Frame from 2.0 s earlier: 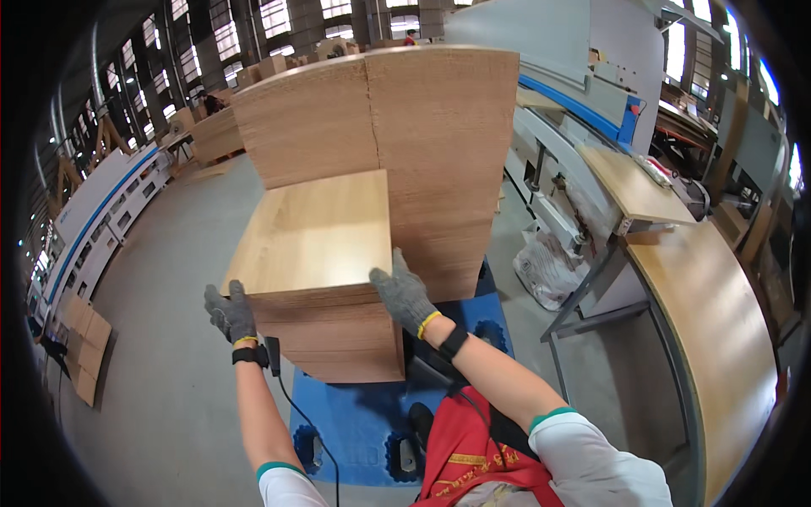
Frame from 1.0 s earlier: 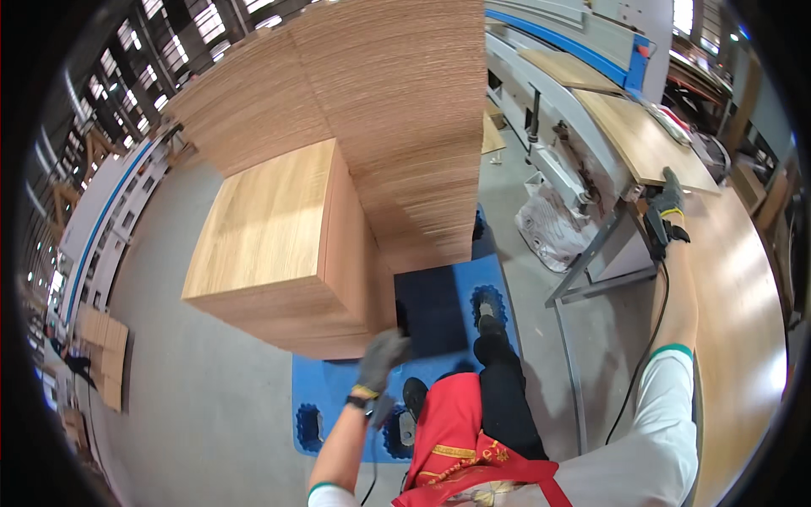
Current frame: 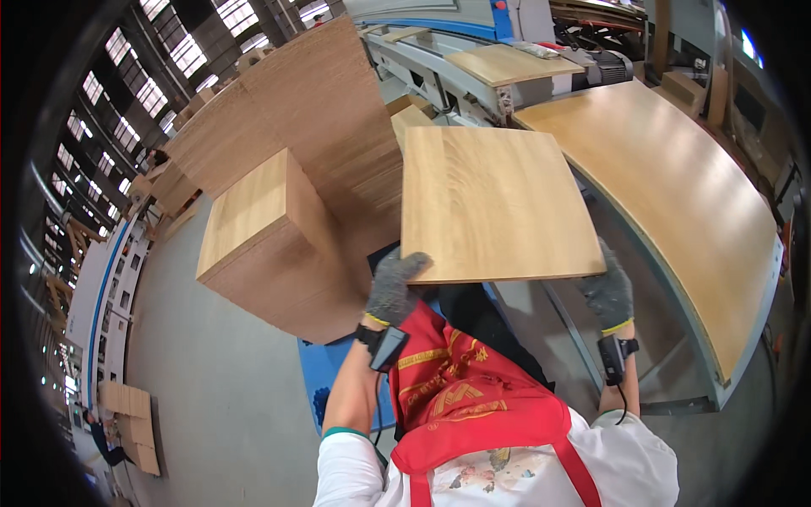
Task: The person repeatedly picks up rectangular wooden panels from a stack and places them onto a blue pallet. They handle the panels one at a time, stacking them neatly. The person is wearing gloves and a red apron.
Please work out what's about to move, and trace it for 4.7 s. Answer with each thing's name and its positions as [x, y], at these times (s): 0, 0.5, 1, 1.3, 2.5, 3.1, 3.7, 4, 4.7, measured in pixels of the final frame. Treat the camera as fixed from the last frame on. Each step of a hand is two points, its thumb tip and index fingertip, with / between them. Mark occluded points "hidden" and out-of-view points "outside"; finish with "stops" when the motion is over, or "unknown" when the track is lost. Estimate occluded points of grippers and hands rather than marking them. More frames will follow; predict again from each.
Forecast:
light wooden panel: [497, 203] [270, 217] [265, 239] [263, 256] [263, 256] hidden hidden hidden hidden
light wooden panel: [509, 62] [509, 62] [509, 62] [509, 62] [431, 116] [238, 199] stops
light wooden panel: [403, 33] [403, 33] [403, 33] [403, 33] [403, 33] [403, 33] [403, 33] [403, 33] [463, 96]
left hand: [420, 265]/[421, 250] [206, 282]/[197, 285] [205, 273]/[197, 283] [208, 286]/[191, 298] [362, 129]/[366, 146] [214, 272]/[197, 287] [202, 271]/[197, 284] [236, 211]/[223, 211] [417, 139]/[417, 155]
right hand: [609, 252]/[592, 245] [308, 221]/[316, 197] [281, 223]/[297, 202] [410, 167]/[421, 166] [509, 126]/[513, 145] [288, 190]/[309, 186] [344, 195]/[349, 192] [494, 117]/[496, 129] [532, 109]/[545, 114]

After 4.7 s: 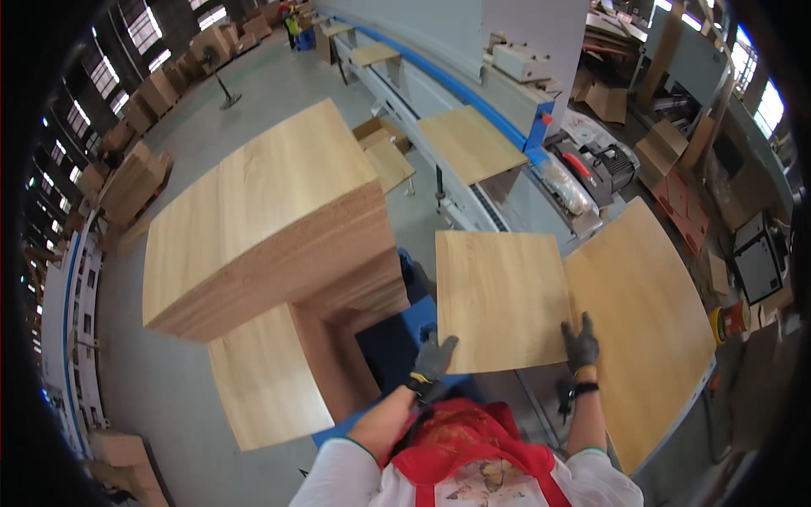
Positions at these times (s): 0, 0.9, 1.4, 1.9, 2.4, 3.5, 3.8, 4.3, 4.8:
light wooden panel: [503, 300] [251, 381] [263, 377] [263, 377] [263, 377] hidden hidden hidden hidden
light wooden panel: [471, 142] [471, 142] [471, 142] [542, 229] [487, 301] [279, 374] [277, 369] [258, 377] [258, 377]
light wooden panel: [373, 53] [373, 53] [373, 53] [373, 53] [373, 53] [373, 53] [373, 53] [541, 218] [517, 271]
left hand: [453, 339]/[446, 339] [248, 434]/[239, 441] [242, 434]/[235, 441] [389, 352]/[379, 339] [459, 343]/[450, 343] [242, 424]/[245, 426] [241, 424]/[240, 427] [309, 387]/[290, 380] [478, 329]/[470, 322]
right hand: [560, 328]/[567, 323] [315, 379]/[328, 360] [355, 367]/[360, 355] [523, 284]/[520, 296] [554, 335]/[560, 326] [332, 360]/[336, 343] [368, 366]/[355, 354] [552, 277]/[551, 275] [495, 356]/[496, 352]

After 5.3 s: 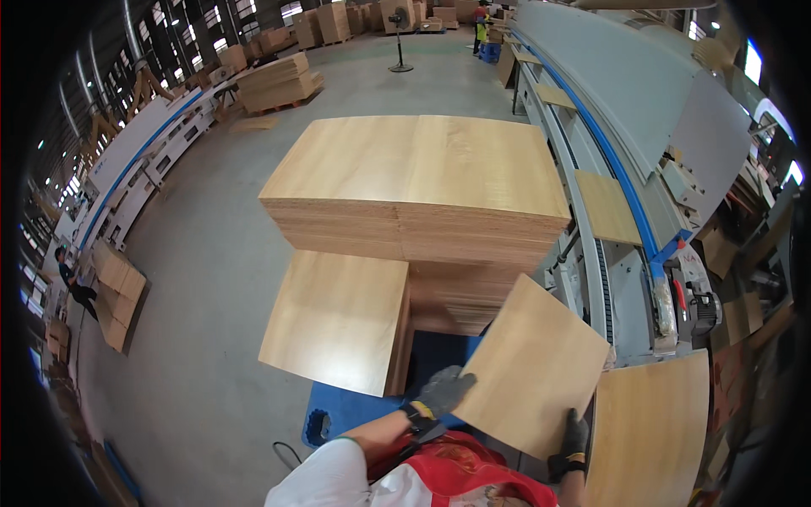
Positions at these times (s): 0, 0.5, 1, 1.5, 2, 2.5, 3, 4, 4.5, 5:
light wooden panel: [533, 365] [336, 324] [328, 323] [331, 315] [332, 313] [332, 313] [332, 313] hidden hidden hidden
light wooden panel: [608, 207] [608, 207] [608, 207] [608, 207] [608, 207] [623, 340] [541, 359] [322, 312] stops
light wooden panel: [554, 95] [554, 95] [554, 95] [554, 95] [554, 95] [554, 95] [554, 95] [554, 95] [554, 95] [614, 339]
left hand: [472, 382]/[462, 381] [290, 357]/[263, 348] [270, 353]/[261, 347] [258, 346]/[255, 345] [317, 356]/[300, 340] [547, 384]/[538, 377] [448, 380]/[438, 385] [262, 344]/[251, 345] [349, 429]/[346, 424] [524, 389]/[521, 389]
right hand: [574, 408]/[569, 407] [415, 354]/[425, 352] [399, 343]/[406, 336] [382, 333]/[404, 321] [586, 388]/[585, 387] [543, 400]/[547, 396] [562, 407]/[562, 405] [375, 335]/[404, 321] [583, 394]/[572, 392] [548, 395]/[549, 389]

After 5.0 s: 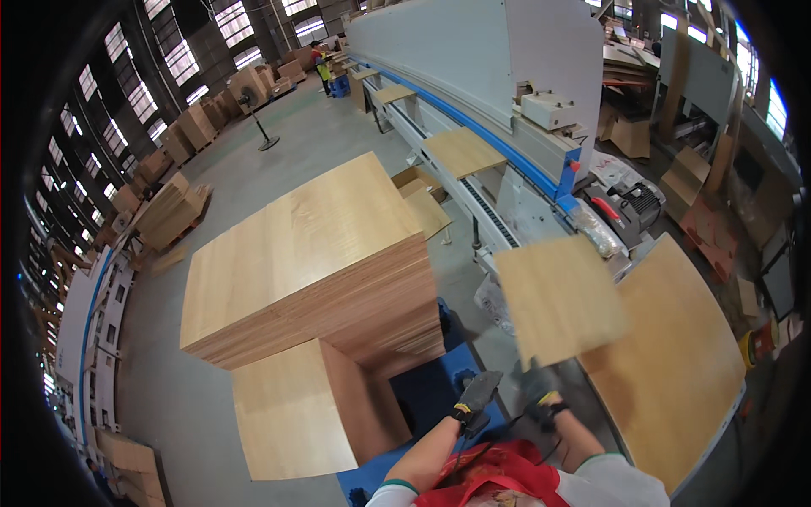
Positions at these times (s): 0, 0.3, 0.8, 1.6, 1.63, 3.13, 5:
light wooden panel: [559, 299] [531, 350] [360, 417] [281, 410] [284, 410] [294, 406] hidden
light wooden panel: [463, 151] [463, 151] [463, 151] [463, 151] [463, 151] [513, 359] [290, 404]
left hand: [501, 385]/[500, 385] [481, 393]/[475, 400] [312, 467]/[305, 466] [250, 454]/[255, 458] [250, 455]/[255, 459] [466, 402]/[461, 410] [242, 468]/[246, 460]
right hand: [525, 381]/[524, 374] [585, 376]/[595, 369] [439, 426]/[440, 418] [332, 416]/[353, 390] [332, 416]/[352, 390] [589, 368]/[598, 364] [452, 370]/[440, 365]

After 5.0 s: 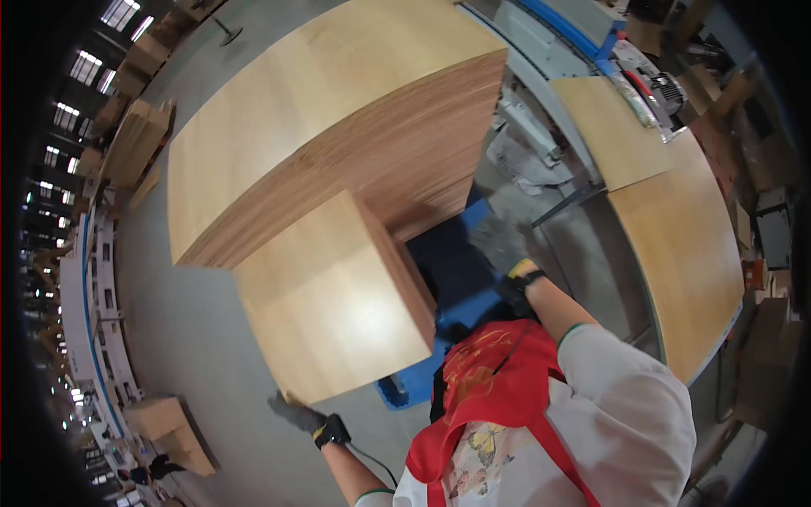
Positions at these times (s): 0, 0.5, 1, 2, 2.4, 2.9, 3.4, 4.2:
light wooden panel: [611, 129] [622, 124] [599, 186] [329, 315] [327, 310] [299, 317] stops
light wooden panel: hidden [611, 5] [611, 5] [611, 5] [611, 5] [611, 5] [624, 161] [423, 323]
left hand: [280, 402]/[279, 390] [484, 324]/[481, 327] [548, 245]/[545, 250] [291, 395]/[282, 390] [287, 393]/[280, 386] [530, 339]/[532, 329] [562, 213]/[562, 219] [358, 412]/[342, 408]
right hand: [502, 222]/[484, 218] [612, 176]/[597, 179] [637, 222]/[645, 212] [382, 284]/[390, 256] [399, 286]/[389, 266] [620, 208]/[603, 211] [572, 239]/[568, 236] [508, 294]/[504, 289]

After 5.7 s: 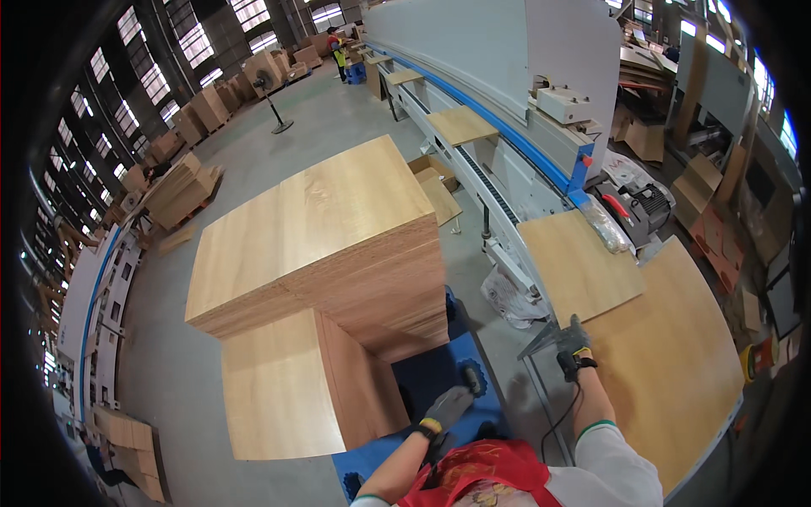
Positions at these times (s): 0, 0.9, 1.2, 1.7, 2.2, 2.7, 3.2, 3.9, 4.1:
light wooden panel: [580, 264] [482, 364] [338, 404] [279, 388] [279, 387] [273, 388] [273, 388] [273, 388] hidden
light wooden panel: [461, 124] [461, 124] [461, 124] [461, 124] [461, 124] [461, 124] [559, 294] [397, 388] [308, 397]
left hand: [472, 402]/[470, 394] [418, 430]/[411, 420] [284, 462]/[279, 457] [238, 440]/[239, 439] [240, 445]/[238, 444] [379, 481]/[377, 474] [527, 364]/[520, 364] [321, 464]/[324, 462] [248, 462]/[235, 463]
right hand: [562, 324]/[569, 327] [546, 383]/[546, 382] [417, 413]/[422, 404] [322, 388]/[344, 361] [317, 385]/[340, 362] [555, 354]/[559, 353] [525, 378]/[527, 375] [467, 395]/[466, 386] [349, 396]/[363, 368]

